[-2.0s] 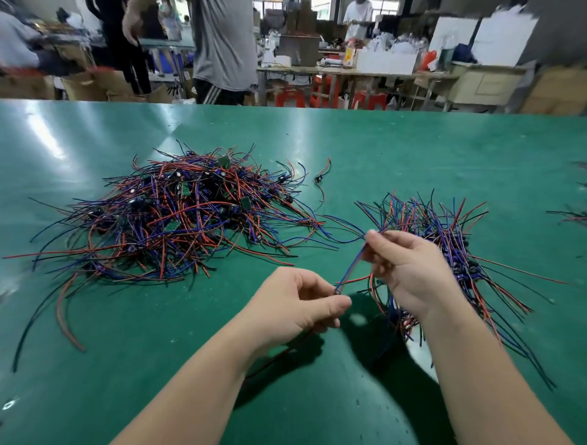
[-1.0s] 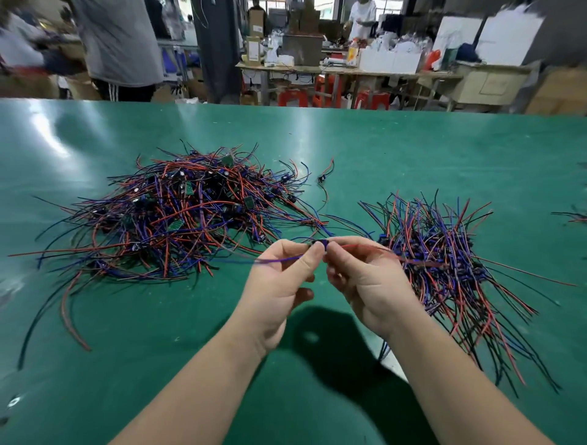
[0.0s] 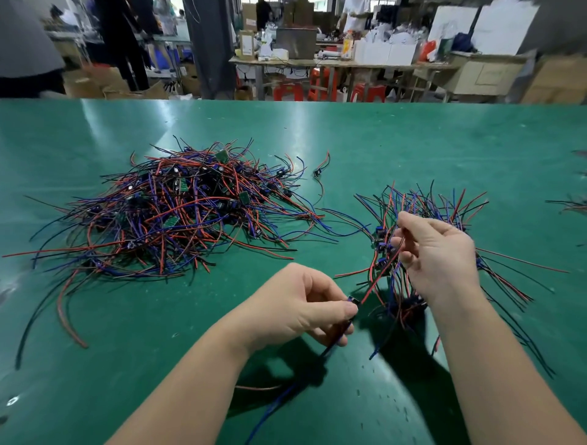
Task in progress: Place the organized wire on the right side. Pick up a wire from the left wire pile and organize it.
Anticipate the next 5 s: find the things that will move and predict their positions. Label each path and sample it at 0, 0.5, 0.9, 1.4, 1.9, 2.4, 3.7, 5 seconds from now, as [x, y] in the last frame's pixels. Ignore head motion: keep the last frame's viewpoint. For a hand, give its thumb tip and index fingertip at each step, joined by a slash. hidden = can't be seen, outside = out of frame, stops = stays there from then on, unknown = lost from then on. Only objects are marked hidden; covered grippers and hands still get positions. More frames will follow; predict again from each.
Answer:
small circuit board with red, blue and black wires: [353, 304] [297, 249] [397, 218] [390, 237] [387, 233] hidden hidden hidden
small circuit board with red, blue and black wires: hidden hidden hidden hidden [151, 247] [374, 243] [372, 256] [337, 255]
left hand: [355, 308]/[350, 317] [300, 243]/[301, 251] [285, 246]/[295, 241] [211, 258]/[220, 244] [216, 237]/[222, 228] [354, 280]/[370, 250] [313, 240]/[321, 260] [339, 251]/[338, 248]
right hand: [401, 213]/[408, 223] [333, 237]/[336, 225] [391, 219]/[390, 209] [394, 236]/[387, 232] [391, 233]/[383, 232] [335, 238]/[325, 235] [363, 232]/[356, 226] [376, 230]/[378, 226]

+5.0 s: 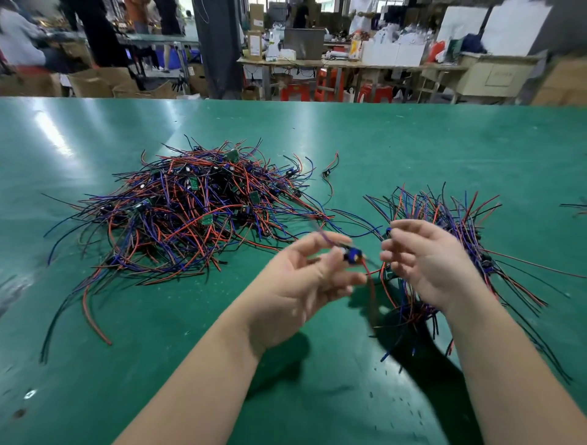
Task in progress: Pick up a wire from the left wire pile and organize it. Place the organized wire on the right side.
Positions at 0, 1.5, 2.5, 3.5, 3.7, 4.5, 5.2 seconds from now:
small circuit board with red, blue and black wires: [352, 255] [354, 282] [361, 230] hidden hidden hidden hidden
small circuit board with red, blue and black wires: hidden hidden hidden [294, 268] [303, 245] [351, 267] [354, 280]
left hand: [354, 251]/[353, 248] [363, 289]/[355, 294] [327, 268]/[342, 259] [294, 256]/[299, 250] [288, 240]/[303, 236] [348, 248]/[360, 269] [360, 263]/[368, 288]
right hand: [387, 231]/[390, 227] [380, 229]/[382, 234] [357, 231]/[361, 223] [336, 264]/[330, 262] [354, 260]/[346, 256] [360, 231]/[351, 228] [404, 208]/[417, 216]

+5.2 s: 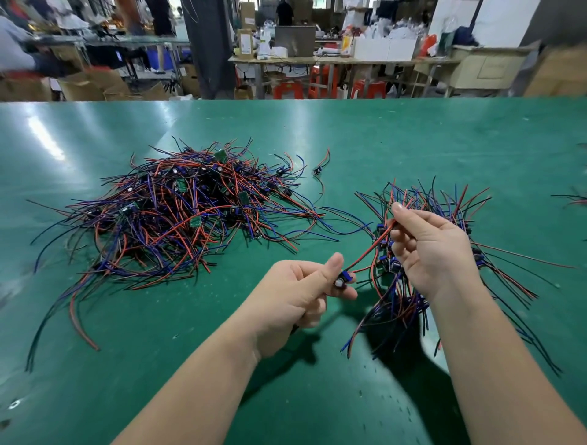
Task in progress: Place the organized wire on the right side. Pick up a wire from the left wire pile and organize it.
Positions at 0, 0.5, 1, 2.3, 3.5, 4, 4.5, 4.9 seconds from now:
small circuit board with red, blue and black wires: [342, 279] [335, 273] [345, 291] [346, 249] [314, 262] [407, 238] [384, 230] hidden
small circuit board with red, blue and black wires: hidden hidden hidden hidden hidden hidden [233, 213] [308, 209]
left hand: [345, 262]/[356, 286] [335, 259]/[353, 286] [349, 274]/[366, 305] [335, 255]/[344, 251] [326, 266]/[323, 260] [216, 242]/[193, 210] [225, 215]/[232, 207] [282, 224]/[287, 215]
right hand: [392, 205]/[404, 212] [345, 241]/[340, 242] [428, 188]/[409, 208] [351, 234]/[338, 233] [313, 255]/[320, 247] [412, 238]/[401, 230] [392, 230]/[379, 225] [345, 223]/[325, 228]

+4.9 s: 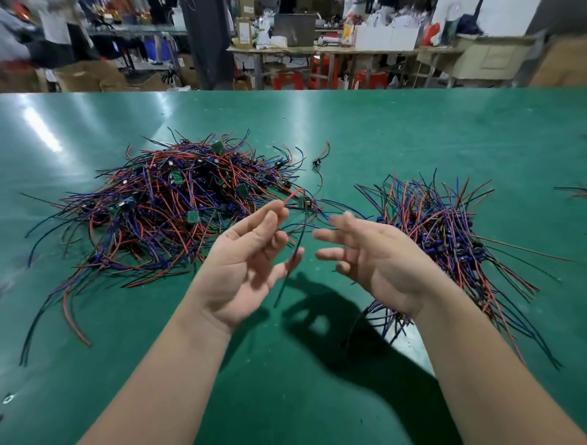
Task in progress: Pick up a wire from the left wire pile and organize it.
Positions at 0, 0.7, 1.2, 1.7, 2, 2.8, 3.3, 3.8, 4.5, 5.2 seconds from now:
small circuit board with red, blue and black wires: [305, 202] [337, 259] [337, 274] [340, 287] [305, 233] [308, 224] [341, 260] [343, 308] [305, 254] [422, 242]
left hand: [278, 217]/[284, 207] [315, 239]/[326, 264] [348, 285]/[343, 292] [343, 295]/[347, 293] [305, 238]/[287, 237] [311, 230]/[299, 235] [330, 247]/[338, 254] [355, 305]/[345, 306] [300, 229]/[318, 258] [205, 248]/[206, 230]
right hand: [344, 216]/[323, 221] [330, 235]/[334, 249] [378, 206]/[378, 216] [386, 211]/[375, 213] [323, 265]/[314, 243] [331, 246]/[313, 220] [344, 231]/[332, 230] [381, 215]/[380, 213] [294, 262]/[296, 252] [420, 237]/[424, 242]

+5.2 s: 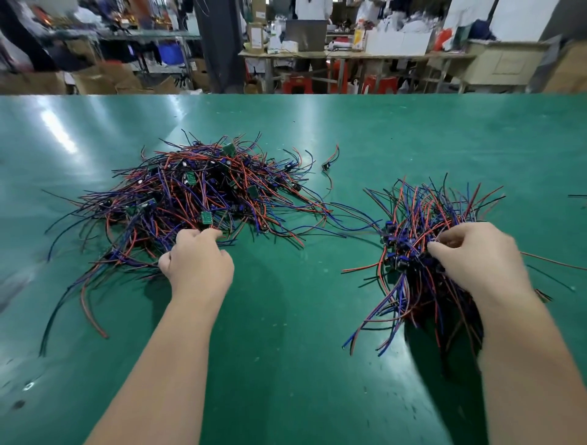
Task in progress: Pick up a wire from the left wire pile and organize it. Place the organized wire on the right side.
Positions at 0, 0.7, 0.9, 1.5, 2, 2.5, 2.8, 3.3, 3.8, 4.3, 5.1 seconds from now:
small circuit board with red, blue and black wires: hidden [254, 244] [283, 260] [340, 222] [315, 225] [333, 266] [344, 274] [345, 282] [337, 280] [325, 232] [337, 266]
left hand: [215, 247]/[217, 230] [339, 271]/[349, 262] [354, 306]/[360, 307] [333, 273]/[337, 275] [313, 226]/[315, 228] [350, 271]/[342, 281] [356, 286]/[347, 293] [354, 293]/[341, 296] [350, 279]/[356, 271] [336, 240]/[306, 238] [345, 273]/[336, 258]
right hand: [429, 241]/[433, 246] [368, 211]/[347, 208] [338, 240]/[326, 226] [352, 232]/[354, 226] [321, 255]/[302, 269] [333, 256]/[324, 258] [350, 246]/[348, 240] [402, 201]/[411, 211] [422, 199]/[387, 212] [333, 238]/[332, 235] [332, 249]/[328, 248]

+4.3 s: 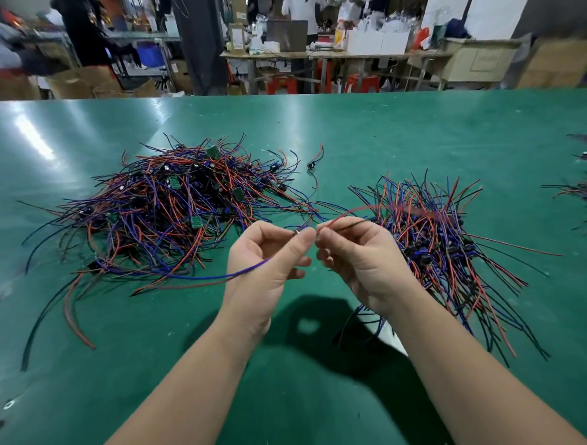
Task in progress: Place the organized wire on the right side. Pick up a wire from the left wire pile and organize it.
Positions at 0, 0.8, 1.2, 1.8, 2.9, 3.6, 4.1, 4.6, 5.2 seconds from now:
small circuit board with red, blue and black wires: [310, 231] [324, 265] [342, 309] [310, 254] hidden hidden hidden hidden hidden
small circuit board with red, blue and black wires: hidden hidden hidden hidden [323, 223] [328, 283] [340, 311] [309, 246] [330, 267]
left hand: [321, 238]/[292, 238] [332, 271]/[323, 256] [348, 321]/[341, 313] [309, 249]/[311, 261] [310, 245]/[315, 239] [346, 293]/[332, 294] [352, 319]/[362, 309] [337, 258]/[300, 242] [341, 266]/[338, 267]
right hand: [319, 237]/[317, 234] [319, 248]/[315, 247] [375, 216]/[366, 221] [296, 269]/[304, 251] [330, 224]/[320, 225] [342, 230]/[345, 238] [409, 201]/[399, 202] [322, 242]/[323, 245] [317, 245]/[317, 251]

